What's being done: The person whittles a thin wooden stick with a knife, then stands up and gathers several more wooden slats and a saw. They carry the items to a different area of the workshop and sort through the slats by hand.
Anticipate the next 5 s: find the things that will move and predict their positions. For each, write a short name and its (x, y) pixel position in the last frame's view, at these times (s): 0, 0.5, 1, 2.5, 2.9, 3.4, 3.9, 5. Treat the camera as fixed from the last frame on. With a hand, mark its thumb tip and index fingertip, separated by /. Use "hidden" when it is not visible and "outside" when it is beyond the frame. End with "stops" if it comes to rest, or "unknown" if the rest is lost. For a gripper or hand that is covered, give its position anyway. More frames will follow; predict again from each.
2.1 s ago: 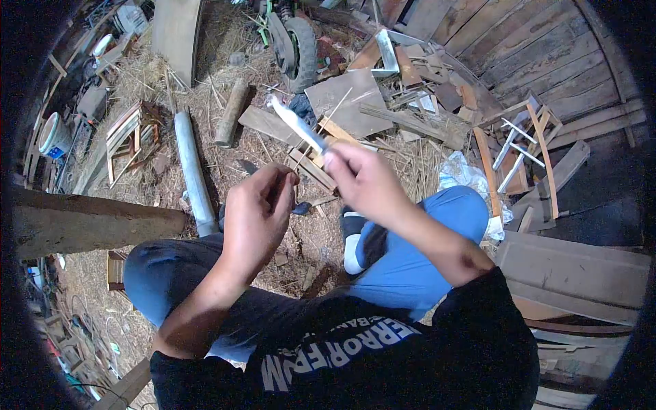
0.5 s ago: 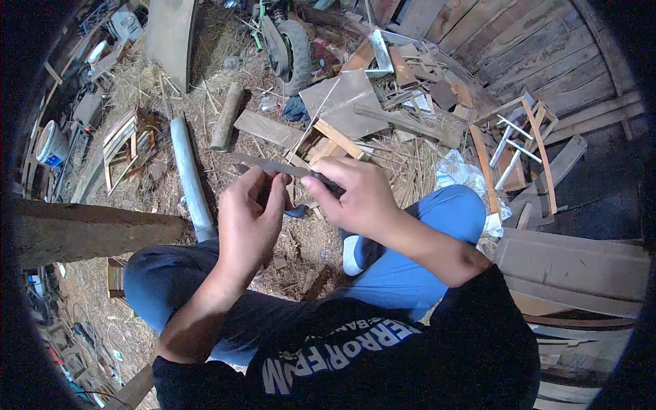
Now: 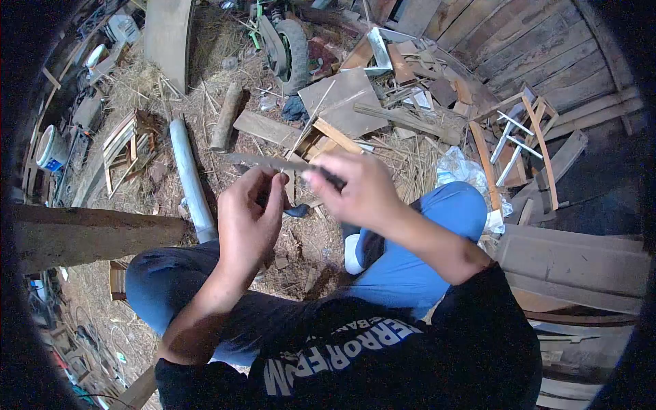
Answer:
knife with black handle: (287, 166) (292, 160) (304, 139) (380, 73) (375, 81) (349, 86) (359, 105) (336, 107)
thin wooden stick: (284, 168) (286, 166) (287, 170) (303, 176) (314, 178) (313, 173) (304, 164) (339, 141)
left hand: (280, 176)/(283, 184) (281, 178)/(283, 179) (283, 177)/(283, 185) (294, 187)/(297, 199) (308, 191)/(313, 195) (309, 184)/(316, 186) (300, 177)/(305, 182) (336, 146)/(347, 155)
right hand: (312, 176)/(317, 169) (316, 171)/(323, 165) (325, 157)/(332, 153) (379, 97)/(368, 107) (363, 113)/(362, 118) (368, 112)/(362, 118) (361, 118)/(367, 119) (364, 127)/(367, 130)

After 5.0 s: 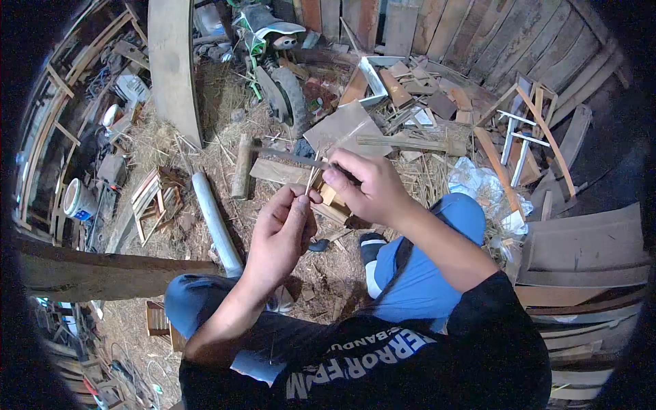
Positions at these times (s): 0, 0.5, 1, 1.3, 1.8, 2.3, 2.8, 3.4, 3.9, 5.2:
knife with black handle: (305, 161) (285, 195) (299, 174) (310, 150) (296, 179) (293, 174) (295, 172) (310, 142) (299, 218) (303, 216)
thin wooden stick: (309, 190) (287, 203) (281, 203) (277, 204) (279, 209) (279, 211) (275, 212) (260, 228) (240, 228) (258, 221)
left hand: (306, 195)/(318, 200) (288, 209)/(297, 220) (280, 213)/(289, 227) (277, 211)/(287, 225) (279, 216)/(288, 230) (278, 218)/(288, 233) (273, 217)/(283, 231) (260, 205)/(269, 211) (180, 180)/(181, 175) (178, 184)/(185, 187)
right hand: (329, 173)/(337, 174) (308, 199)/(317, 193) (317, 185)/(325, 182) (326, 161)/(333, 164) (314, 191)/(325, 188) (313, 181)/(323, 182) (313, 181)/(323, 183) (326, 163)/(330, 177) (292, 260)/(302, 253) (299, 256)/(308, 241)

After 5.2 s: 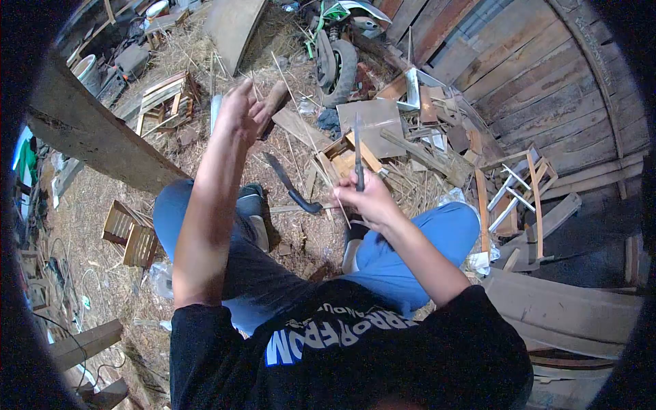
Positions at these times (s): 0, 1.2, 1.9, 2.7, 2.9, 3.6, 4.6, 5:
knife with black handle: (358, 159) hidden (307, 165) (295, 158) (297, 136) (309, 168) (400, 107) (396, 117)
thin wooden stick: (313, 147) hidden hidden hidden (284, 125) hidden hidden hidden
left hand: (249, 78)/(242, 89) (241, 90)/(253, 96) (234, 97)/(246, 101) (219, 102)/(234, 104) (212, 102)/(228, 102) (217, 102)/(235, 103) (298, 141)/(292, 141) (329, 122)/(321, 126)
right hand: (336, 193)/(351, 182) (316, 183)/(318, 183) (315, 178)/(315, 177) (299, 168)/(302, 165) (298, 151)/(304, 148) (310, 179)/(313, 175) (402, 115)/(404, 112) (395, 124)/(398, 124)

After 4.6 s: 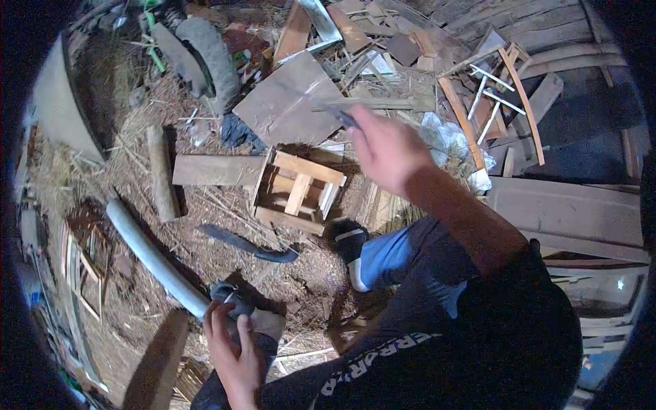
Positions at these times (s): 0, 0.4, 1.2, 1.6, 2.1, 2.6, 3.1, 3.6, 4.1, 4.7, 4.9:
knife with black handle: (341, 117) (340, 130) (637, 242) hidden hidden (619, 295) (609, 273) (634, 238) (638, 141) hidden hidden
left hand: (240, 318)/(229, 308) (246, 234)/(239, 235) (551, 234)/(468, 218) unknown
right hand: (354, 136)/(352, 121) (347, 151)/(349, 141) (638, 265)/(627, 260) unknown

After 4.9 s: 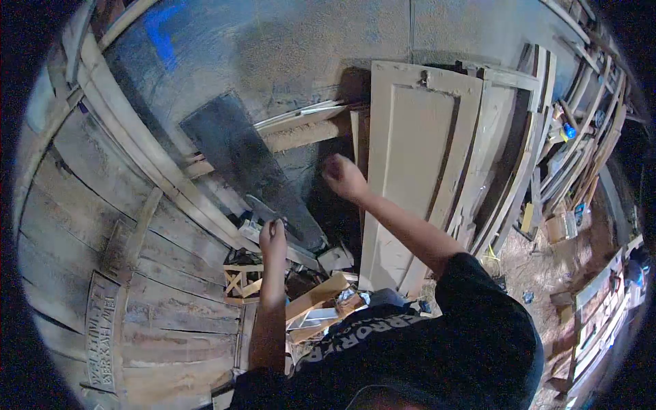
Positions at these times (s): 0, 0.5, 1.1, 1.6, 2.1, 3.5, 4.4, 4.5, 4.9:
knife with black handle: (269, 213) (283, 181) (271, 182) (267, 201) (273, 204) (248, 144) (248, 142) stops
pale wooden slat: (297, 114) (297, 114) (297, 114) (297, 114) (279, 113) (319, 40) (244, 127) (247, 129) (253, 131)
tan wooden slat: hidden hidden hidden hidden hidden outside (260, 83) (255, 99) (255, 123)
left hand: (276, 220)/(280, 222) (295, 186)/(295, 191) (285, 185)/(282, 187) (281, 206)/(279, 209) (287, 205)/(286, 207) (265, 149)/(266, 151) (263, 132)/(265, 130) (261, 133)/(263, 128) (267, 130)/(267, 123)
right hand: (326, 173)/(331, 166) (331, 114)/(330, 101) (318, 111)/(316, 103) (316, 113)/(315, 110) (311, 107)/(309, 105) outside (319, 121)/(311, 121) (320, 135)/(311, 131) (316, 156)/(309, 146)

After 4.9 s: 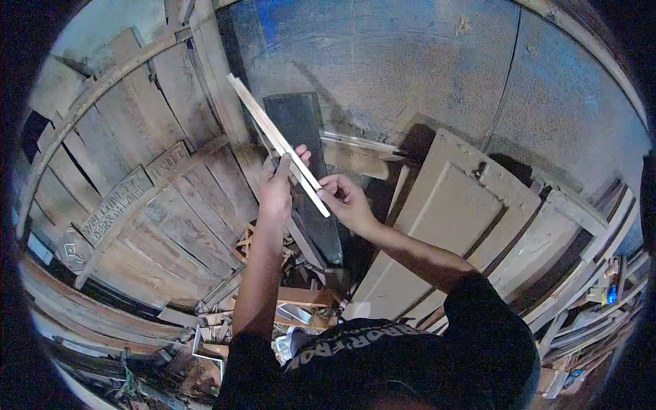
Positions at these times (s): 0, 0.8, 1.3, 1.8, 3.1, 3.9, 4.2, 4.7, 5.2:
knife with black handle: (272, 153) (273, 191) (285, 190) (282, 197) (288, 203) (324, 165) (325, 147) (324, 142) (326, 139)
pale wooden slat: (279, 149) (274, 181) (290, 187) (286, 191) (292, 200) (327, 166) (328, 145) (326, 141) (329, 137)
tan wooden slat: (283, 143) (281, 182) (295, 187) (291, 192) (298, 203) (334, 167) (333, 142) (331, 138) (334, 134)
bunch of pale wooden slats: (357, 141) (357, 141) (357, 141) (357, 141) (357, 141) (357, 141) (357, 141) (357, 141) (349, 93)
left hand: (287, 154)/(293, 148) (284, 197)/(290, 197) (298, 196)/(301, 199) (296, 203)/(298, 205) (300, 209)/(305, 209) (333, 168)/(334, 166) (334, 147)/(334, 149) (332, 143)/(333, 144) (336, 137)/(338, 139)
right hand: (320, 193)/(320, 182) (386, 148)/(388, 142) (392, 152)/(405, 145) (380, 148)/(400, 144) (371, 151)/(378, 140) (361, 152)/(366, 140) (355, 157)/(358, 145) (365, 155)/(362, 149) (358, 147)/(357, 141)

